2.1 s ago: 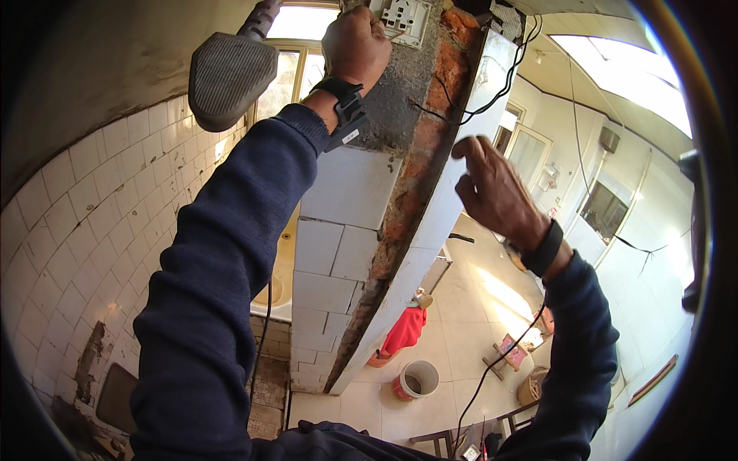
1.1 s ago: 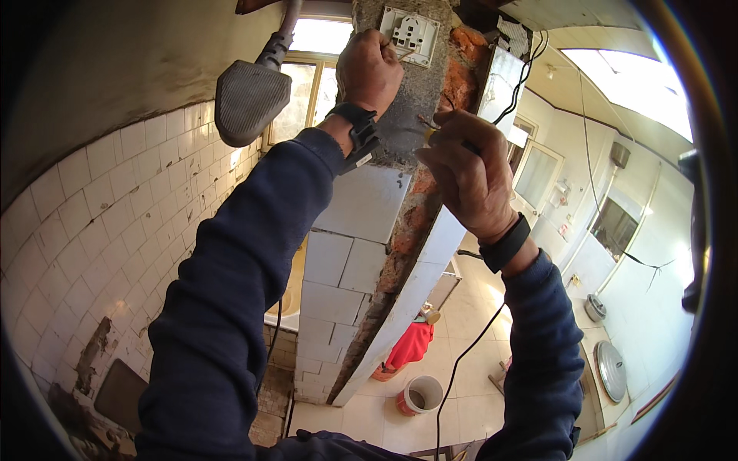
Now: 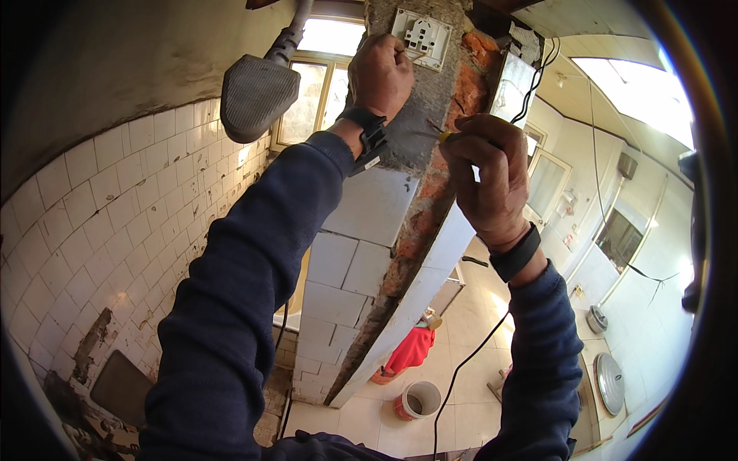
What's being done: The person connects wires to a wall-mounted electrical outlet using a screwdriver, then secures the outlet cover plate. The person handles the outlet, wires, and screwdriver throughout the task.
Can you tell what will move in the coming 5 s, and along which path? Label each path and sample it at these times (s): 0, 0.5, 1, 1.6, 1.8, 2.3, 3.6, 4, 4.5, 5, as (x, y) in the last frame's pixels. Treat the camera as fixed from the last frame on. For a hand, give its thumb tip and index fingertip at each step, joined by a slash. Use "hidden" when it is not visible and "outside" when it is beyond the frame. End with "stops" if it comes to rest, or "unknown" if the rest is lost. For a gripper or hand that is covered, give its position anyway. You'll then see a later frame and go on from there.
yellow and black screwdriver: (446, 137) (445, 136) (446, 135) (459, 133) (484, 75) (443, 11) (426, 14) (420, 17) (415, 34) (414, 19)
right hand: (447, 150)/(456, 140) (446, 150)/(455, 138) (456, 148)/(463, 122) (475, 144)/(477, 115) (504, 83)/(511, 53) (491, 19)/outside (452, 15)/outside (448, 14)/outside (439, 47)/(440, 33) outside

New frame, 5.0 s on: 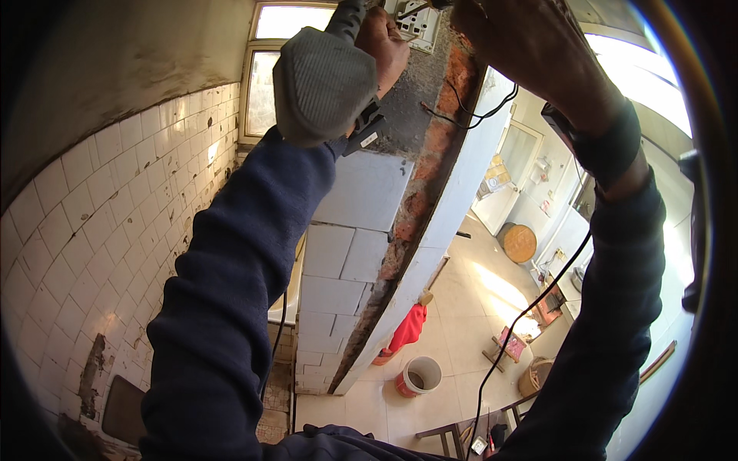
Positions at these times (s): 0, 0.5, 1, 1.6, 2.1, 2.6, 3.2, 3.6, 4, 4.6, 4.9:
yellow and black screwdriver: (429, 5) (413, 8) (411, 12) (437, 13) (436, 1) (413, 4) (410, 7) (423, 3) (418, 1) stops
right hand: outside outside outside outside outside outside (435, 1)/outside outside outside outside outside

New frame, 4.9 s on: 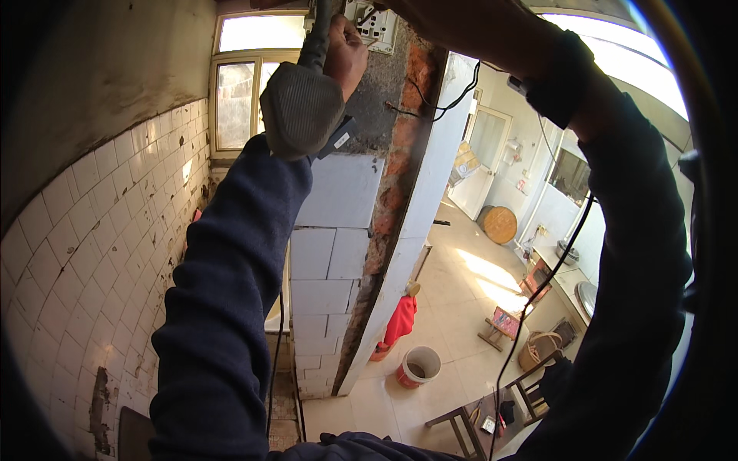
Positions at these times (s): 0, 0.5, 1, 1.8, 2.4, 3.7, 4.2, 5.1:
yellow and black screwdriver: (372, 12) (368, 19) (371, 19) (378, 22) (371, 19) (387, 20) (465, 79) (467, 181)
left hand: (355, 33)/(353, 34) (351, 33)/(348, 34) (350, 34)/(349, 35) (362, 32)/(358, 34) (364, 43)/(361, 42) (360, 37)/(357, 38) (356, 35)/(352, 35) (347, 40)/(341, 43)
right hand: outside (391, 8)/outside (400, 21)/(408, 20) (422, 31)/(423, 18) (422, 25)/(431, 24) (412, 26)/(413, 22) (477, 96)/(477, 79) (474, 200)/(479, 181)

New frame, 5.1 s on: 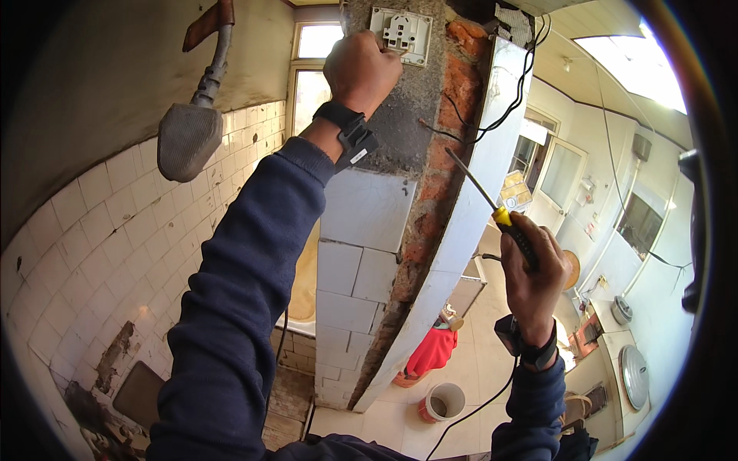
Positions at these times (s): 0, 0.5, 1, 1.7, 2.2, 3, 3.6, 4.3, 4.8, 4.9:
yellow and black screwdriver: (502, 217) (500, 219) (499, 135) (430, 26) (388, 21) (399, 26) (390, 17) (403, 19) (411, 31) (419, 37)
left hand: (383, 52)/(378, 55) (383, 51)/(379, 51) (388, 52)/(381, 52) (396, 55)/(388, 60) (395, 54)/(391, 57) (401, 50)/(398, 49) (406, 53)/(401, 47) (404, 52)/(399, 48) (403, 51)/(398, 53) (398, 54)/(394, 56)
right hand: (507, 240)/(515, 217) (506, 242)/(514, 219) (514, 163)/(522, 145) (452, 36)/(438, 16) (400, 16)/(432, 21) (456, 9)/(468, 4) (408, 5)/outside (424, 18)/(423, 10) (417, 30)/(417, 20) (418, 38)/(433, 40)

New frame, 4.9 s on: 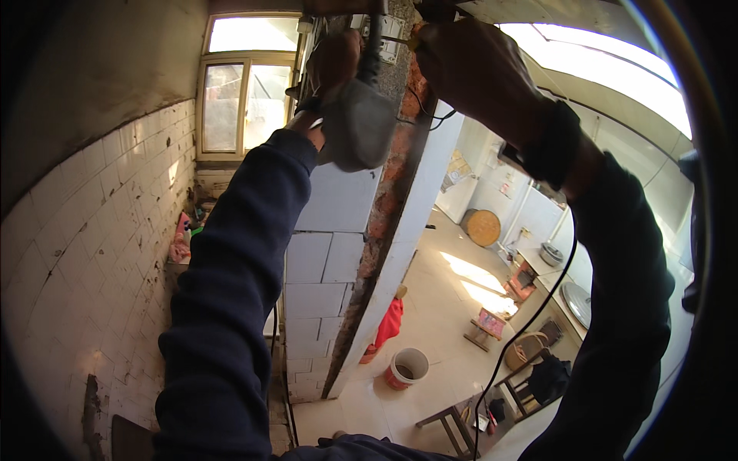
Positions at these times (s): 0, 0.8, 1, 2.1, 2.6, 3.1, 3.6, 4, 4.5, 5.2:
yellow and black screwdriver: (414, 44) (466, 162) (464, 166) (452, 256) (424, 332) (426, 423) (447, 455) (476, 452) (489, 448) (484, 443)
left hand: (361, 48)/(357, 51) (349, 47)/(348, 50) (350, 46)/(346, 46) (324, 86)/(327, 75) (350, 361)/(350, 356) (296, 417)/(291, 420) (294, 415)/(291, 418) (336, 410)/(331, 415) (369, 413)/(367, 417) (370, 415)/(368, 419)
right hand: (416, 46)/(423, 47) (478, 175)/(477, 160) (476, 181)/(475, 165) (459, 268)/(459, 257) (427, 339)/(424, 339) (427, 426)/(423, 434) (444, 459)/outside (471, 456)/(471, 459) (484, 450)/(485, 456) (477, 448)/(483, 450)

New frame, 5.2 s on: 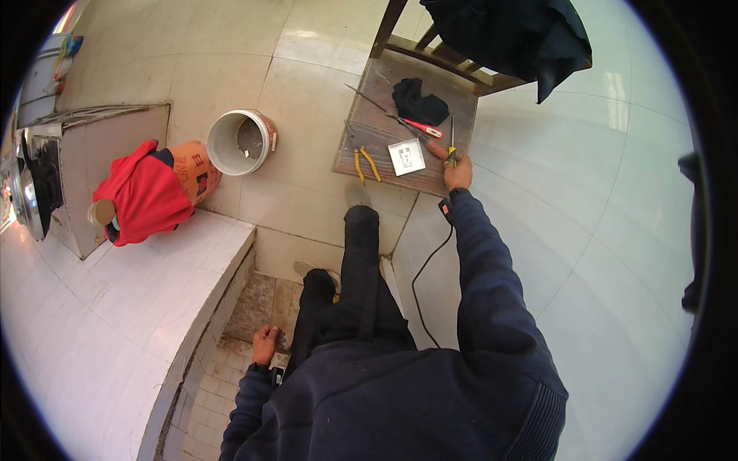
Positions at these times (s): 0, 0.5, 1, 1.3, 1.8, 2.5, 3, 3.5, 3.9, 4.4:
white outlet cover plate: (407, 157) (407, 157) (407, 156) (320, 209) (203, 432) (201, 446) (208, 443) (218, 437) (228, 438) (240, 429)
left hand: (274, 327)/(279, 333) (280, 326)/(285, 334) (281, 325)/(287, 331) (265, 311)/(266, 307) (236, 425)/(169, 432) (231, 436)/(169, 428) (234, 429)/(179, 434) (239, 420)/(191, 434) (247, 419)/(200, 430) (257, 414)/(213, 422)
right hand: (445, 162)/(458, 157) (430, 173)/(432, 166) (408, 175)/(407, 174) (344, 230)/(342, 225) (200, 431)/(205, 425) outside/(215, 447) (232, 454)/(228, 444) (232, 438)/(240, 436) (230, 436)/(250, 439) (224, 416)/(254, 419)

